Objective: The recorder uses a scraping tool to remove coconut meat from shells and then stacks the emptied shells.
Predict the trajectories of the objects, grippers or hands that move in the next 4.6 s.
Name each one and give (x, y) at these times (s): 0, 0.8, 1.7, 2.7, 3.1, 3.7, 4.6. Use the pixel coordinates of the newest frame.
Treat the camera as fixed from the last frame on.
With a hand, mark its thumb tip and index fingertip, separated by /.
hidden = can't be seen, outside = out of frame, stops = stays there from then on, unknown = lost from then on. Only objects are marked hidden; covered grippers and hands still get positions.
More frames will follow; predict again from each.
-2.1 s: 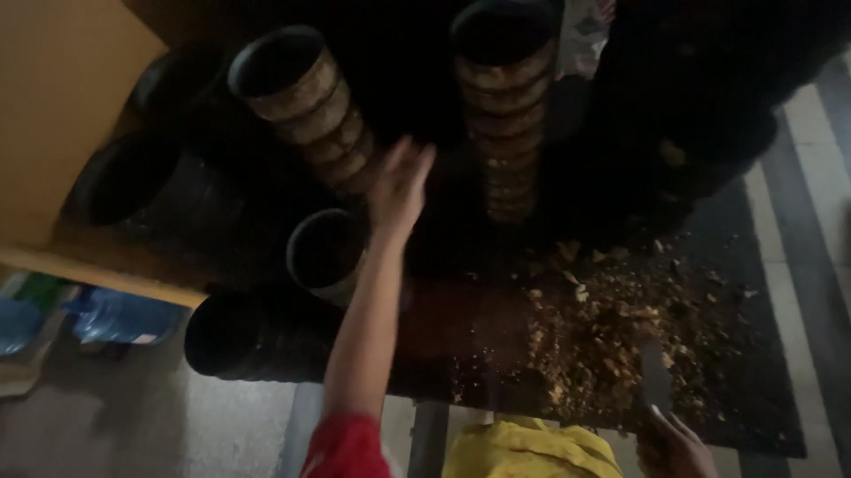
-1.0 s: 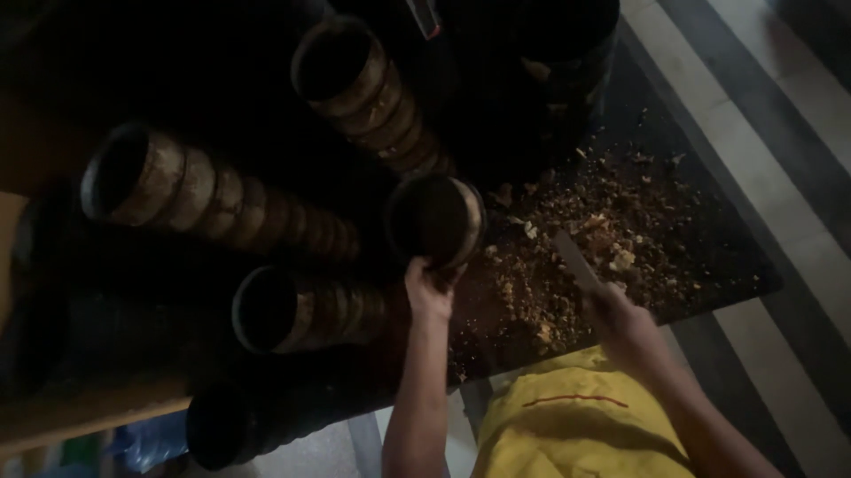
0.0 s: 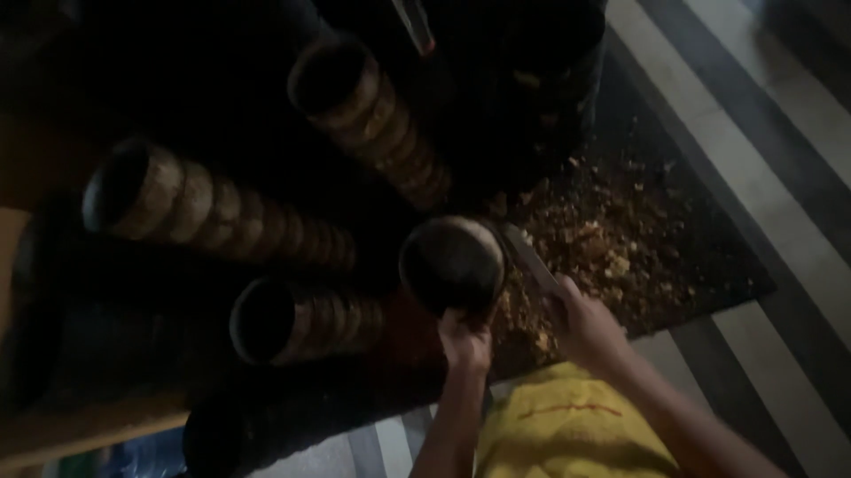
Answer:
flat metal scraping knife: (535, 264) (549, 278) (555, 284) (568, 285) (547, 299) (537, 328) (544, 306)
round stained metal tin: (452, 267) (469, 279) (485, 288) (494, 303) (513, 270) (509, 286) (511, 304)
left hand: (455, 305)/(454, 289) (442, 311)/(441, 310) (448, 311)/(431, 283) (480, 300)/(460, 269) (507, 274)/(505, 242) (496, 285)/(491, 257) (500, 287)/(494, 267)
right hand: (545, 307)/(546, 296) (571, 305)/(566, 290) (583, 313)/(574, 292) (593, 312)/(593, 301) (576, 301)/(571, 294) (564, 324)/(565, 319) (559, 312)/(564, 307)

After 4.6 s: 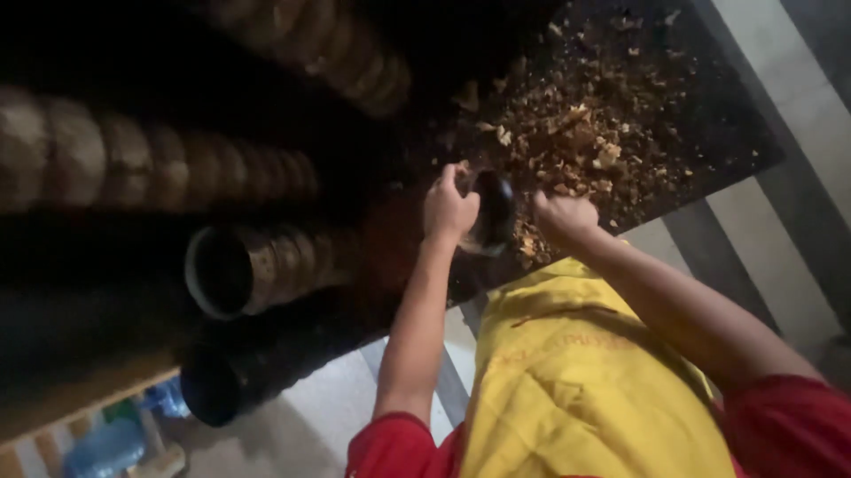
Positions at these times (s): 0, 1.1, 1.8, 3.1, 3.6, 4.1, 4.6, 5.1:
flat metal scraping knife: (521, 207) (519, 184) (526, 191) (589, 106) (580, 156) (613, 156) (638, 156) (642, 184)
round stained metal tin: (484, 212) (492, 196) (488, 195) (448, 156) (392, 192) (209, 262) (193, 285) (193, 285)
left hand: (472, 195)/(464, 174) (470, 192)/(460, 164) (476, 189)/(456, 182) (444, 171)/(410, 159) (371, 194)/(336, 170) (173, 284)/(174, 284) (198, 225)/(186, 208) outside
right hand: (538, 212)/(543, 205) (535, 210)/(543, 198) (544, 213)/(539, 197) (583, 148)/(579, 137) (568, 154)/(560, 159) unknown

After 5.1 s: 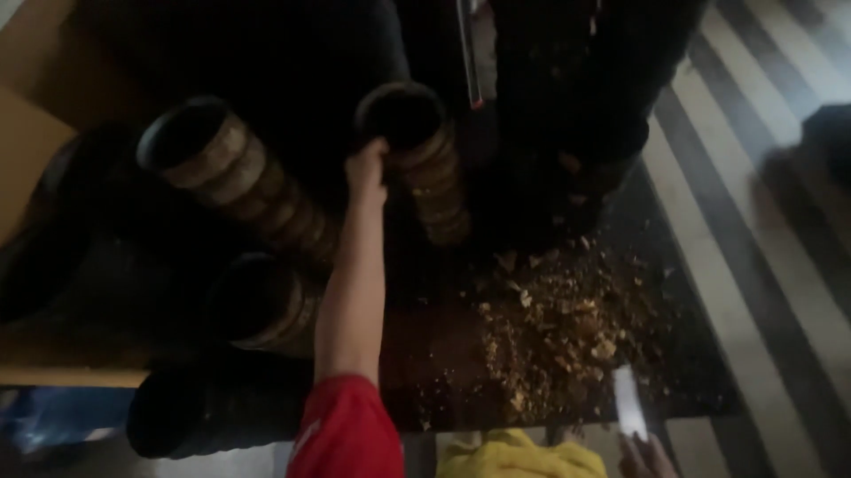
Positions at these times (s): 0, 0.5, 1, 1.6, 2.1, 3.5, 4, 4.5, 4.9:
flat metal scraping knife: (629, 405) (546, 377) (546, 374) (542, 369) (536, 358) (546, 340) (598, 327) (557, 355) (555, 355)
round stained metal tin: (403, 125) (491, 375) (511, 337) (521, 336) (508, 350) (523, 337) (554, 326) (527, 341) (531, 345)
left hand: (381, 141)/(381, 145) (495, 349)/(491, 328) (499, 330)/(506, 310) (505, 330)/(516, 309) (499, 330)/(504, 311) (506, 338)/(506, 318) (541, 341)/(521, 299) (521, 347)/(512, 303) (508, 357)/(512, 309)
right hand: (631, 434)/(631, 426) (562, 397)/(560, 374) (551, 399)/(554, 392) (534, 402)/(538, 402) (552, 377)/(556, 362) (555, 384)/(558, 371) (586, 346)/(573, 345) (584, 382)/(588, 375) (578, 381)/(573, 372)

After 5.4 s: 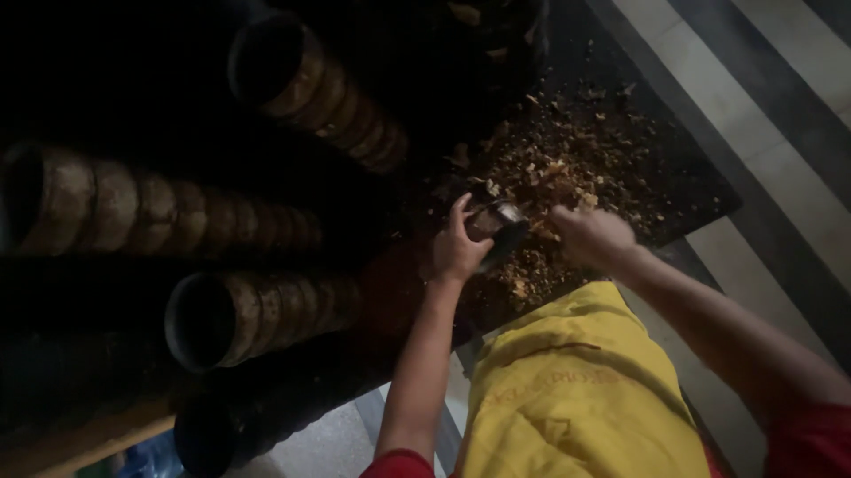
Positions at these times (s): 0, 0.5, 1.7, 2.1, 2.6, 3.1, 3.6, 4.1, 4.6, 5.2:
flat metal scraping knife: (537, 212) (527, 223) (502, 227) (521, 212) (515, 223) (524, 226) (518, 244) (520, 231) (535, 226) (513, 242)
round stained metal tin: (495, 230) (498, 233) (461, 249) (466, 256) (474, 256) (466, 262) (461, 271) (463, 251) (443, 260) (453, 234)
left hand: (488, 239)/(464, 196) (495, 241)/(466, 195) (444, 253)/(429, 230) (450, 249)/(440, 233) (444, 255)/(438, 239) (429, 258)/(425, 240) (435, 274)/(422, 263) (439, 260)/(420, 225) (409, 274)/(413, 257) (420, 267)/(429, 255)
right hand: (562, 235)/(555, 230) (550, 232)/(546, 234) (527, 238)/(523, 244) (546, 242)/(538, 229) (532, 258)/(532, 250) (540, 255)/(536, 253) (537, 272)/(523, 265) (539, 264)/(527, 257) (554, 252)/(541, 230) (541, 266)/(536, 255)

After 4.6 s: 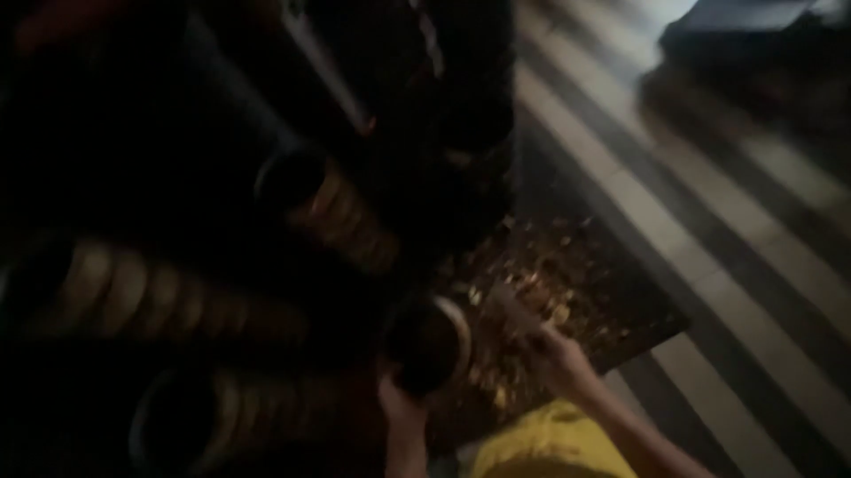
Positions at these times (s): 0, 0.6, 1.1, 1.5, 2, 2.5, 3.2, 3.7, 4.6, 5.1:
flat metal scraping knife: (519, 316) (498, 330) (494, 312) (483, 332) (509, 312) (496, 316) (491, 320) (490, 368) (489, 333) (523, 290)
round stained metal tin: (428, 344) (441, 318) (443, 313) (435, 329) (448, 323) (460, 325) (459, 326) (460, 329) (461, 349) (435, 308)
left hand: (393, 356)/(398, 339) (406, 349)/(415, 338) (418, 348)/(419, 337) (416, 357)/(416, 361) (429, 349)/(423, 347) (452, 321)/(447, 295) (445, 329)/(441, 305) (442, 336)/(444, 310) (449, 337)/(439, 322) (430, 323)/(411, 312)
right hand: (536, 342)/(524, 319) (525, 355)/(520, 344) (523, 350)/(512, 328) (522, 354)/(526, 350) (545, 365)/(525, 325) (514, 340)/(510, 324) (510, 342)/(506, 327) (516, 372)/(514, 363) (512, 362)/(506, 334) (512, 320)/(508, 319)

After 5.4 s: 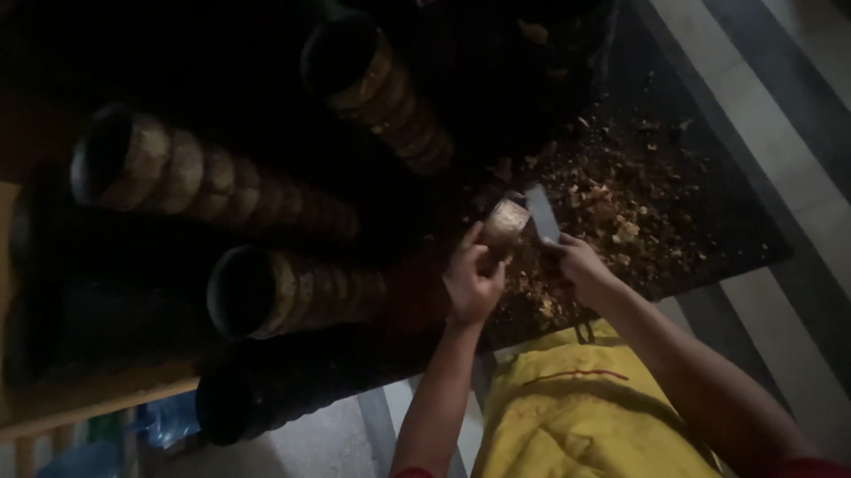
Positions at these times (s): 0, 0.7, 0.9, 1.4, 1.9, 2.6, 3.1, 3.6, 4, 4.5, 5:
flat metal scraping knife: (544, 219) (567, 243) (569, 231) (554, 230) (596, 224) hidden hidden (656, 262) (690, 301) (520, 227) (539, 244)
round stained metal tin: (501, 232) (479, 238) (479, 236) (478, 243) (477, 241) (339, 244) (258, 266) (225, 295) stops
round stained metal tin: (346, 61) (346, 61) (346, 61) (346, 61) (346, 61) (346, 61) (346, 61) (344, 65) (369, 107) (454, 234) (451, 251)
left hand: (496, 258)/(477, 242) (460, 264)/(437, 259) (456, 260)/(433, 253) (432, 261)/(416, 252) (467, 272)/(456, 263) (275, 248)/(283, 245) (198, 293)/(193, 293) (363, 126)/(344, 117) (349, 143)/(354, 148) (469, 287)/(476, 276) (477, 290)/(469, 273)
right hand: (551, 241)/(545, 237) (569, 257)/(563, 267) (573, 259)/(567, 255) (574, 269)/(570, 255) (586, 247)/(585, 255) unknown

